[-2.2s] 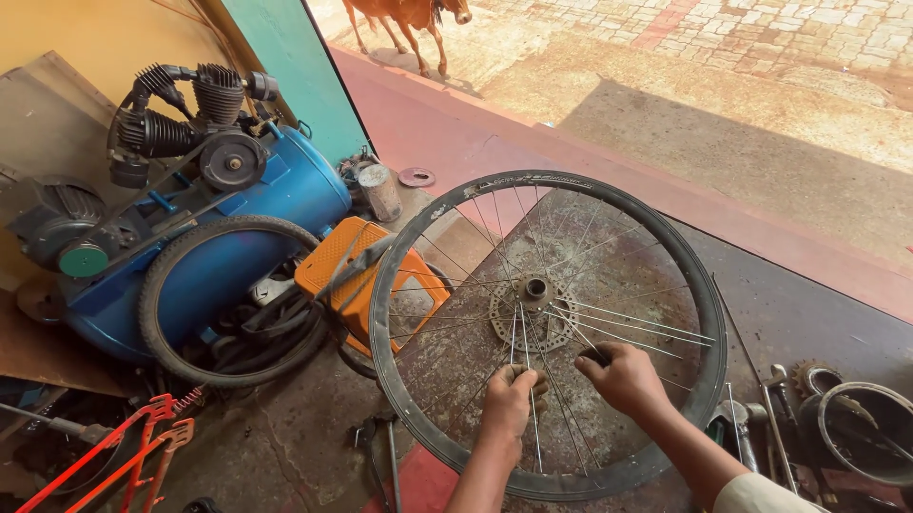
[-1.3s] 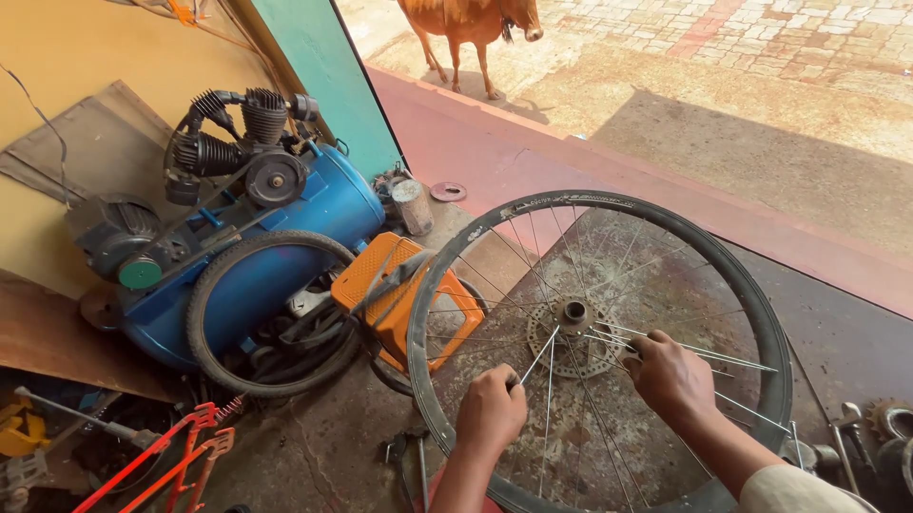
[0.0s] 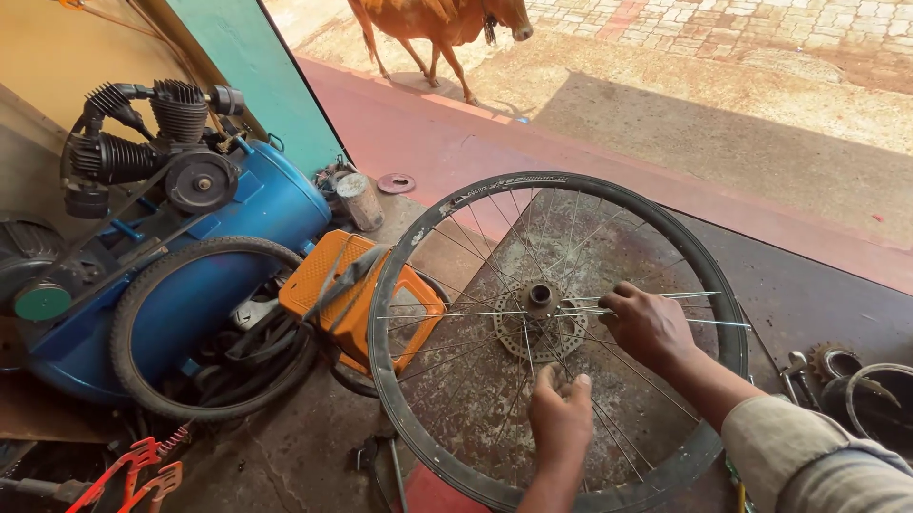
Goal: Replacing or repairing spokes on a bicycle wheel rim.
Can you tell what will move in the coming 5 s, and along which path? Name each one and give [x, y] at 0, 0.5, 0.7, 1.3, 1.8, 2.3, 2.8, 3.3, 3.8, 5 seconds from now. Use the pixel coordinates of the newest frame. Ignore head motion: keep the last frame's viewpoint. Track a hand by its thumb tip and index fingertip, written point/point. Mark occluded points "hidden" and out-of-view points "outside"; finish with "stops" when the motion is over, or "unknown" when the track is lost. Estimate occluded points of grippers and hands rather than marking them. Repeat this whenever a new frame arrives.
left hand: [579, 375]/[552, 365] [584, 379]/[590, 374] [584, 377]/[593, 373] [603, 400]/[599, 393] [607, 408]/[605, 405] stops
right hand: [600, 317]/[603, 306] [613, 316]/[622, 316] [599, 356]/[607, 353] [612, 318]/[612, 311] [622, 309]/[627, 303] [614, 337]/[622, 345] [600, 318]/[585, 304] [606, 321]/[610, 320] [612, 298]/[619, 297] [596, 318]/[589, 312]

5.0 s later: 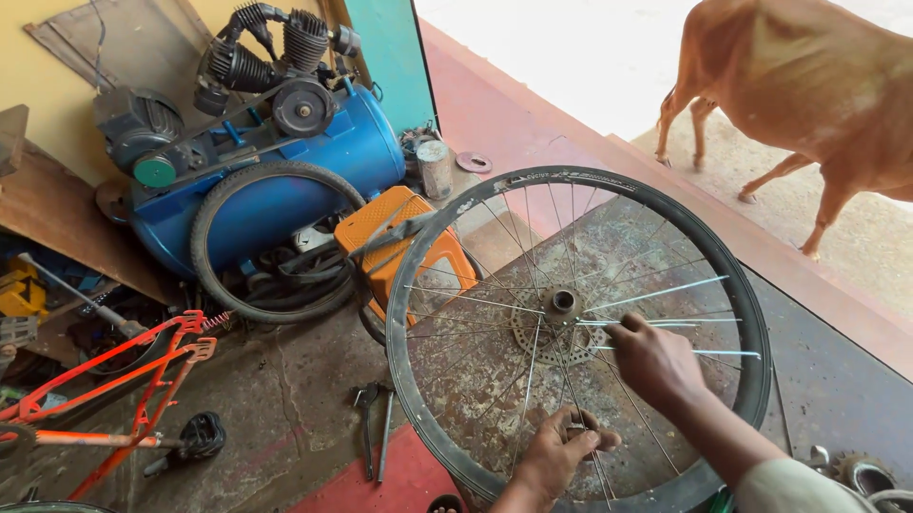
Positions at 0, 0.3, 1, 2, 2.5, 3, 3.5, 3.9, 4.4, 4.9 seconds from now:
black bicycle wheel with spokes: [575, 339] [579, 339] [577, 338] [575, 333] [571, 337] [567, 341] [547, 304] [564, 321] [547, 320] [550, 326]
single loose silver spoke: hidden hidden hidden hidden hidden hidden hidden hidden [616, 484] [659, 475]
left hand: [594, 434]/[596, 426] [595, 439]/[599, 433] [594, 434]/[599, 424] [596, 437]/[598, 429] [595, 438]/[602, 429] [600, 439]/[599, 436] [601, 430]/[570, 394] [621, 423]/[600, 395] [586, 444]/[607, 421] [551, 471]/[559, 461]
right hand: [615, 339]/[610, 331] [612, 331]/[604, 316] [617, 383]/[629, 382] [617, 314]/[604, 300] [622, 349]/[621, 345] [602, 421]/[604, 414] outside outside [604, 486]/[621, 477] [634, 472]/[661, 470]

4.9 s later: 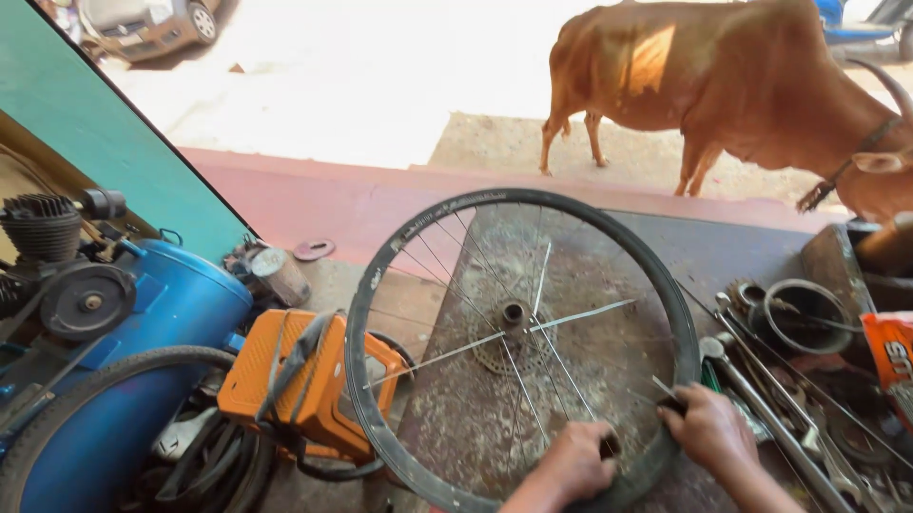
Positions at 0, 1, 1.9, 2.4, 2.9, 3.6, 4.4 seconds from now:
single loose silver spoke: [673, 395] [717, 491] [765, 485] [763, 481] [764, 483] [764, 487] outside
left hand: [614, 459]/[611, 446] [637, 449]/[638, 447] [623, 447]/[626, 455] [625, 448]/[627, 457] [625, 447]/[629, 457] [625, 449]/[626, 460] [633, 417]/[626, 415]
right hand: [659, 407]/[670, 391] [666, 466]/[660, 456] [666, 463]/[668, 454] [661, 462]/[660, 452] [663, 466]/[662, 454] [657, 466]/[660, 449] outside

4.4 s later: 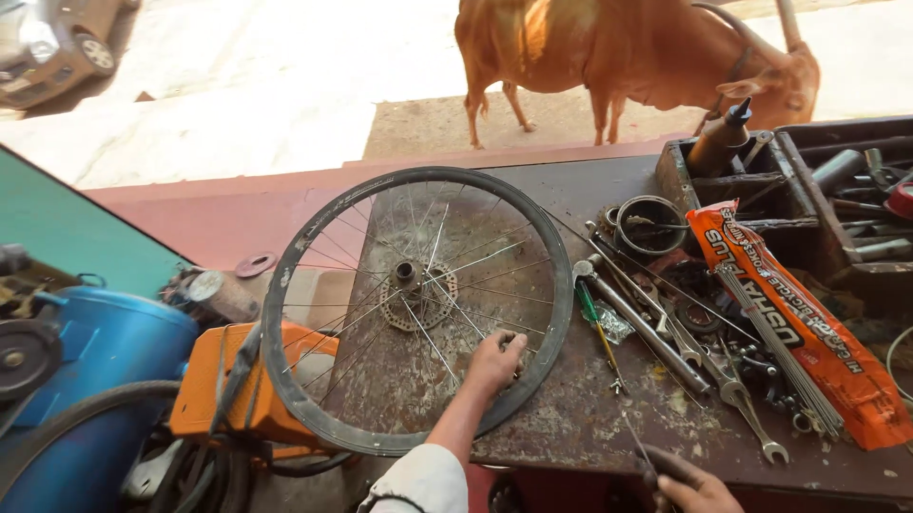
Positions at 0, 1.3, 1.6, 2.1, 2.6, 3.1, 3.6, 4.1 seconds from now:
black bicycle wheel with spokes: [415, 304] [475, 292] [475, 274] [462, 267] [466, 270] [468, 274] [466, 272] [461, 277]
single loose silver spoke: [645, 456] [723, 383] [722, 372] [676, 307] [658, 300] [658, 309] [661, 298] [656, 315]
left hand: [523, 344]/[521, 345] [522, 297]/[528, 290] [502, 270]/[516, 259] [500, 268]/[512, 257] [507, 270]/[509, 258] [513, 273]/[513, 261] stops
right hand: [662, 478]/[649, 456] [654, 351]/[648, 339] [646, 333]/[642, 320] [609, 298]/[602, 286] [594, 294]/[586, 286] [591, 300]/[583, 291] [588, 298]/[580, 288] [582, 301]/[581, 294]

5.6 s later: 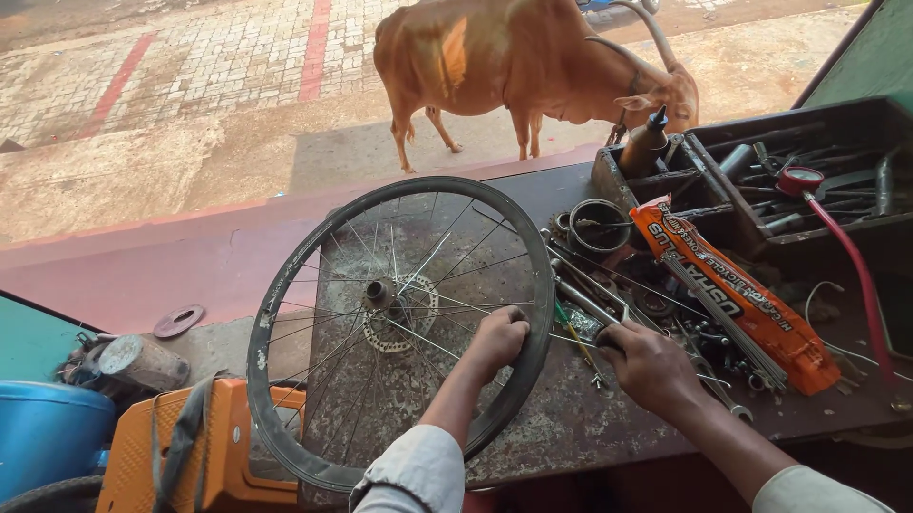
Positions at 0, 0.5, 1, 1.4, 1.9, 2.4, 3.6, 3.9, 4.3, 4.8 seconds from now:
single loose silver spoke: [639, 359] [634, 379] [615, 416] [621, 414] [618, 422] [618, 417] [612, 426] [611, 430] stops
left hand: [527, 322]/[530, 326] [526, 339]/[527, 341] [523, 364]/[527, 364] [525, 364]/[529, 365] [524, 364]/[526, 367] [527, 364]/[527, 367] [529, 371]/[527, 371] stops
right hand: [600, 351]/[603, 344] [593, 371]/[599, 372] [585, 403]/[591, 399] [586, 399]/[592, 400] [581, 401]/[585, 401] [578, 397]/[581, 397] [572, 408]/[580, 402] [573, 412]/[575, 408] stops

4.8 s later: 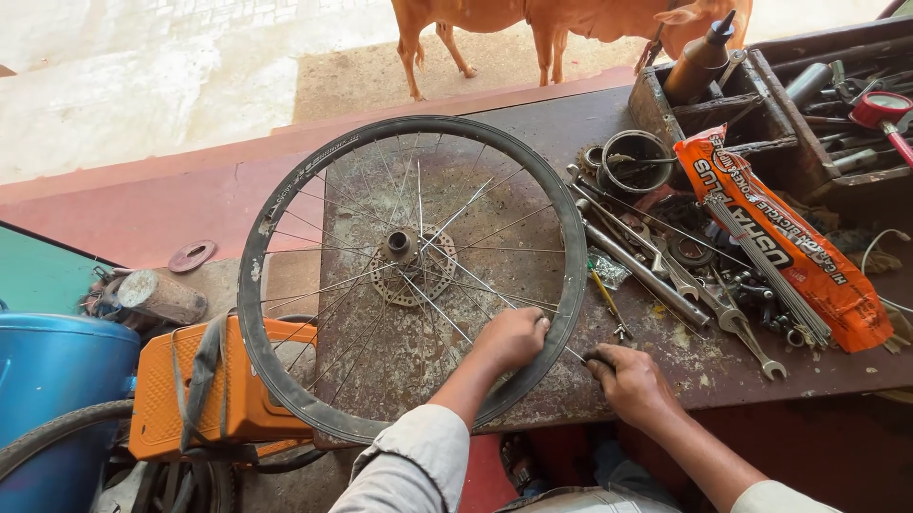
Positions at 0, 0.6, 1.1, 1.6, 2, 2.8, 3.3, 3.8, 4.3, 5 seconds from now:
right hand: [586, 366]/[588, 362] [585, 372]/[587, 365] [585, 375]/[591, 371] [588, 384]/[591, 378] [587, 384]/[589, 376] [590, 382]/[590, 378] [591, 382]/[602, 378] [591, 386]/[598, 377] [591, 382]/[600, 366] [592, 377]/[592, 370]

